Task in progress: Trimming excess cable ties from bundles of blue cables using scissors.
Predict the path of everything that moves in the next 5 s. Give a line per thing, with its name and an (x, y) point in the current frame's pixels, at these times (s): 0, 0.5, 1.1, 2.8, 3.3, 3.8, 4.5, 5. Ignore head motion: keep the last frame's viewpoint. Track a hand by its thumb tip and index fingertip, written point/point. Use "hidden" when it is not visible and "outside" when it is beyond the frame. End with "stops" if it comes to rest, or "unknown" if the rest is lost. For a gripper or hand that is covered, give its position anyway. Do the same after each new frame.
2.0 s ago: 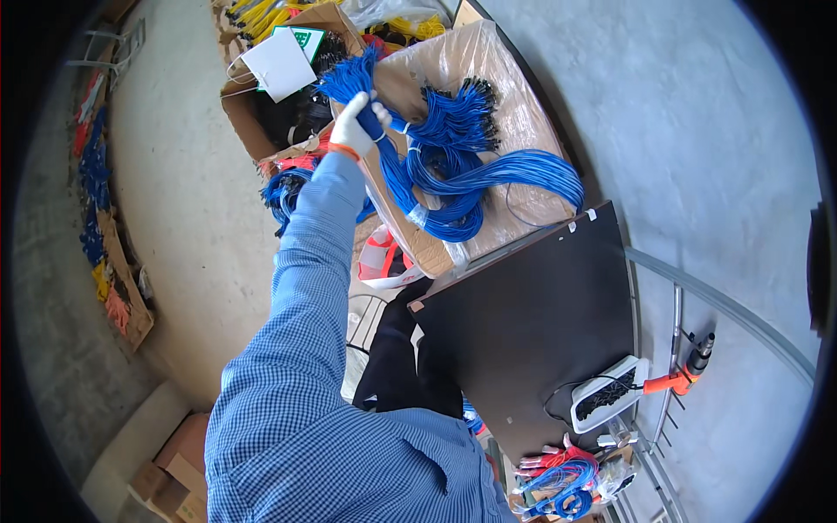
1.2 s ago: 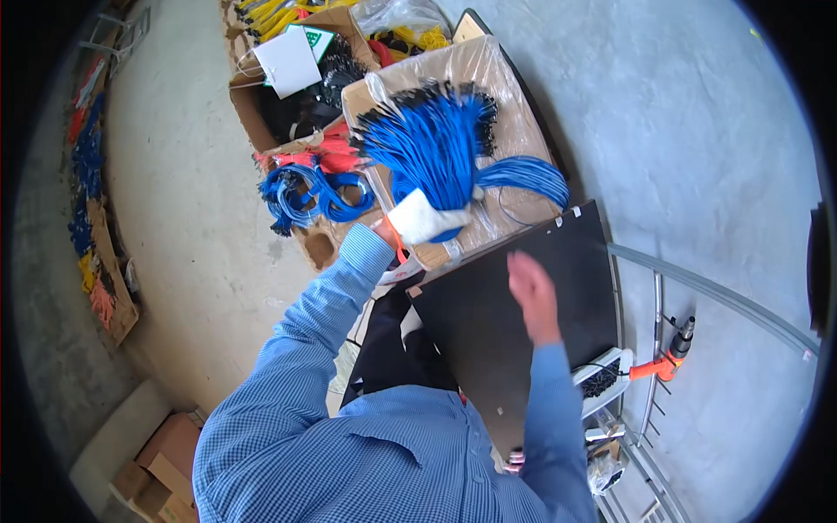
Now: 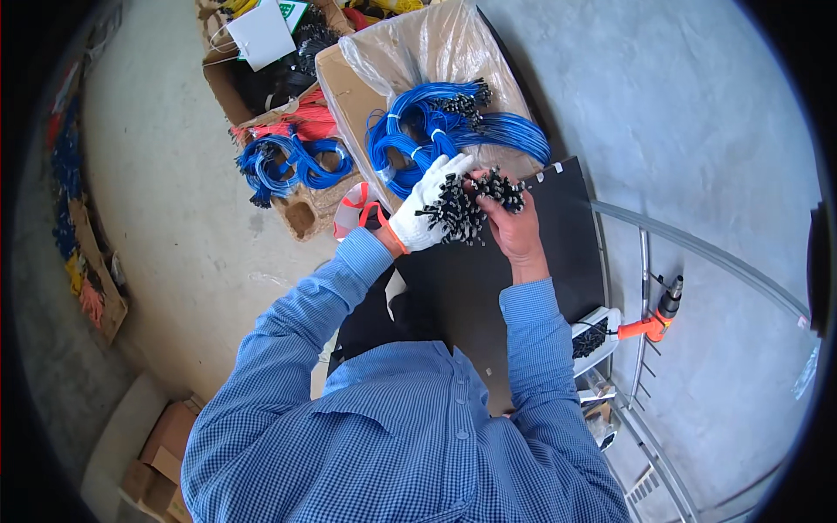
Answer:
bundle of blue cables with black connectors: (442, 177) (489, 202) (454, 253) (449, 252) (439, 245) (431, 211) (438, 235) (443, 242)
left hand: (472, 221)/(472, 160) (511, 228)/(531, 190) (467, 296)/(490, 279) (460, 285)/(475, 278) (439, 269)/(449, 257) (440, 242)/(452, 221) (451, 270)/(464, 259) (458, 278)/(471, 275)
right hand: (476, 198)/(478, 171) (530, 240)/(534, 196) (511, 308)/(501, 284) (398, 342)/(396, 338) (361, 330)/(362, 323) (443, 375)/(439, 366) (540, 413)/(549, 412) (473, 369)/(490, 358)

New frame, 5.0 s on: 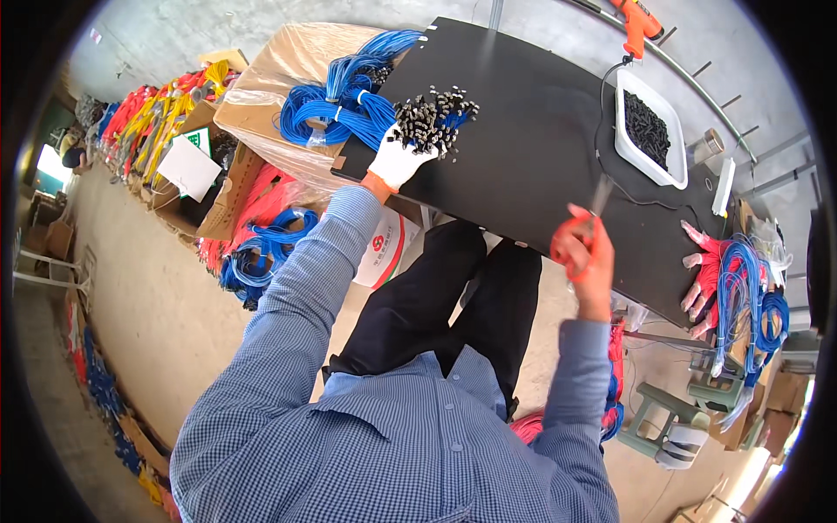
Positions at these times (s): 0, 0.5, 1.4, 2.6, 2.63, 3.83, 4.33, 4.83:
bundle of blue cables with black connectors: (377, 122) (381, 125) (381, 122) (378, 126) (378, 126) (392, 137) (390, 133) (387, 124)
orange-handled scissors: (585, 229) (542, 199) (541, 197) (529, 194) (530, 195) (542, 212) stops
left hand: (438, 153)/(445, 138) (442, 152)/(448, 134) (455, 142)/(452, 121) (457, 147)/(454, 130) (455, 149)/(454, 131) (452, 165)/(474, 125) (447, 159)/(470, 125) (442, 131)/(449, 117)
right hand: (571, 235)/(576, 208) (527, 198)/(532, 176) (524, 198)/(529, 176) (511, 198)/(515, 177) (512, 199)/(516, 178) (524, 217)/(527, 193) (520, 216)/(523, 191) unknown

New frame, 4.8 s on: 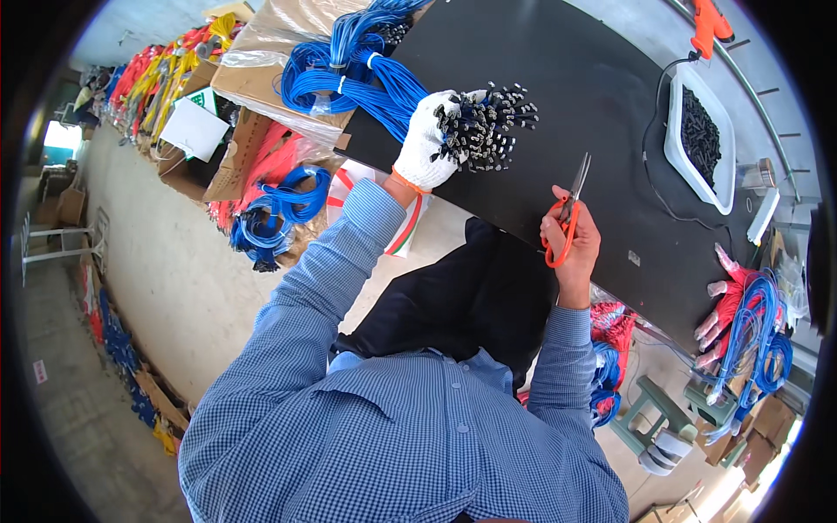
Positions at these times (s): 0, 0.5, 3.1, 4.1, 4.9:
bundle of blue cables with black connectors: (399, 99) (392, 96) (380, 90) (391, 91) (384, 80)
orange-handled scissors: (567, 214) (566, 212) (565, 209) (559, 137) (552, 110)
left hand: (467, 113)/(477, 93) (461, 124)/(458, 97) (452, 122)/(457, 91) (474, 128)/(469, 88) (445, 82)/(484, 62)

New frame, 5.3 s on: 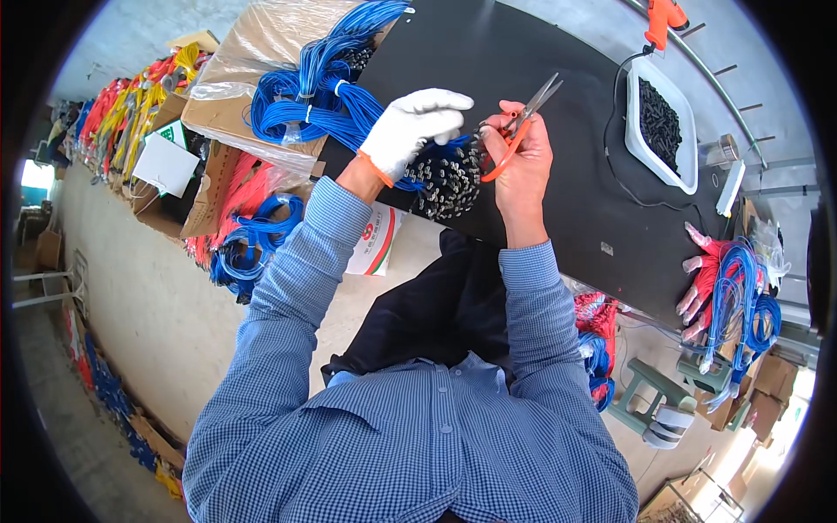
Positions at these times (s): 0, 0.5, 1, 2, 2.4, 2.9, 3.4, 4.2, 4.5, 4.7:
orange-handled scissors: (518, 128) (500, 122) (488, 134) (461, 142) (472, 123) (456, 141) (455, 142) (471, 124) (468, 142) (451, 154)
left hand: (452, 112)/(468, 110) (464, 137)/(467, 134) (443, 126)/(453, 127) (436, 143)/(452, 131) (441, 138)/(454, 127) (437, 140)/(451, 128) (439, 141)/(452, 133) (439, 133)/(450, 125) (447, 132)/(452, 124) (448, 133)/(450, 124)
right hand: (485, 129)/(503, 104) (477, 130)/(488, 104) (499, 141)/(500, 119) (512, 139)/(487, 124) (508, 127)/(498, 113) (506, 136)/(489, 125) (506, 138)/(493, 129) (506, 129)/(508, 116) (501, 150)/(509, 139) (491, 160)/(499, 150)

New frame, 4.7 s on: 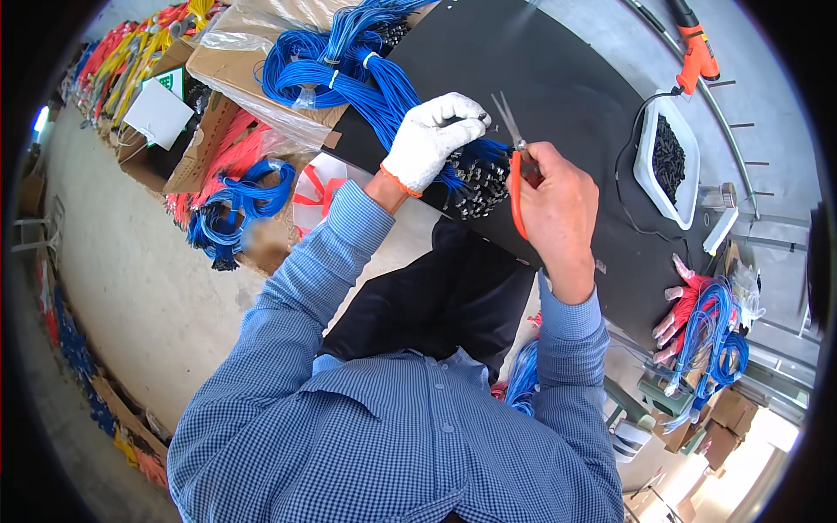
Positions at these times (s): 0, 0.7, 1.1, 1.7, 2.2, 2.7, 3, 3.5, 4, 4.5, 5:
bundle of blue cables with black connectors: (388, 99) (387, 101) (388, 101) (388, 101) (389, 102) (391, 104) (400, 102) (384, 98) (352, 116) (350, 112) (349, 110)
orange-handled scissors: (518, 160) (497, 158) (500, 158) (546, 155) (560, 185) (570, 213) stops
left hand: (480, 129)/(484, 121) (472, 128)/(471, 118) (475, 129)/(473, 122) (474, 124)/(476, 117) (474, 111)/(477, 103) (465, 87)/(478, 97) (447, 180)/(467, 108) (469, 134)/(474, 102) (399, 155)/(407, 119) (406, 150)/(399, 112) (404, 152)/(400, 116)
right hand: (520, 165)/(530, 158) (503, 164)/(519, 167) (513, 163)/(521, 162) (546, 162)/(556, 156) (558, 189)/(571, 188) (577, 205)/(578, 171) (522, 184)/(535, 148) (496, 189)/(509, 160) (392, 183)/(407, 105) (409, 169)/(417, 101) (414, 168)/(430, 99)

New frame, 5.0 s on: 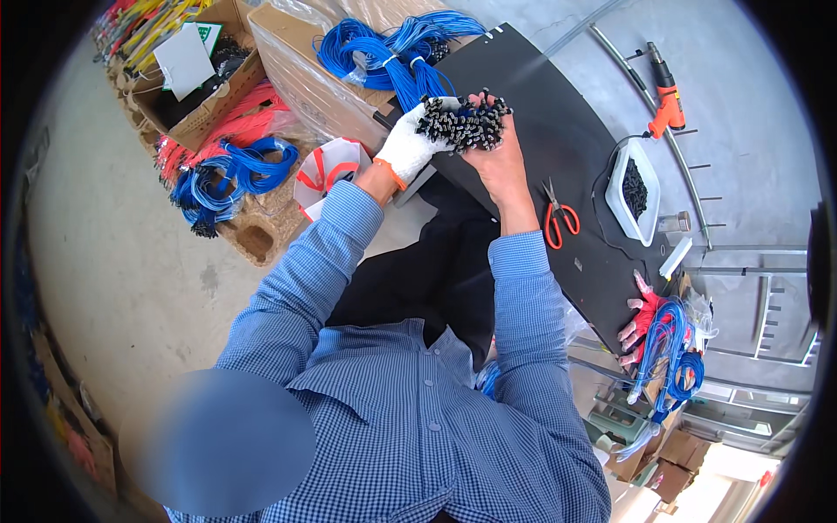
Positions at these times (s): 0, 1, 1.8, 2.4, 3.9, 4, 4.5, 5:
bundle of blue cables with black connectors: (418, 86) (430, 96) (429, 95) (430, 100) (428, 96) stops
left hand: (454, 129)/(456, 103) (467, 143)/(473, 120) (470, 151)/(474, 121) (473, 156)/(480, 128) (480, 149)/(484, 127) stops
right hand: (457, 145)/(480, 97) (466, 154)/(495, 113) (468, 155)/(496, 117) (473, 160)/(498, 124) (486, 156)/(501, 129) (487, 157)/(501, 129) (486, 150)/(501, 123) (487, 157)/(504, 131)

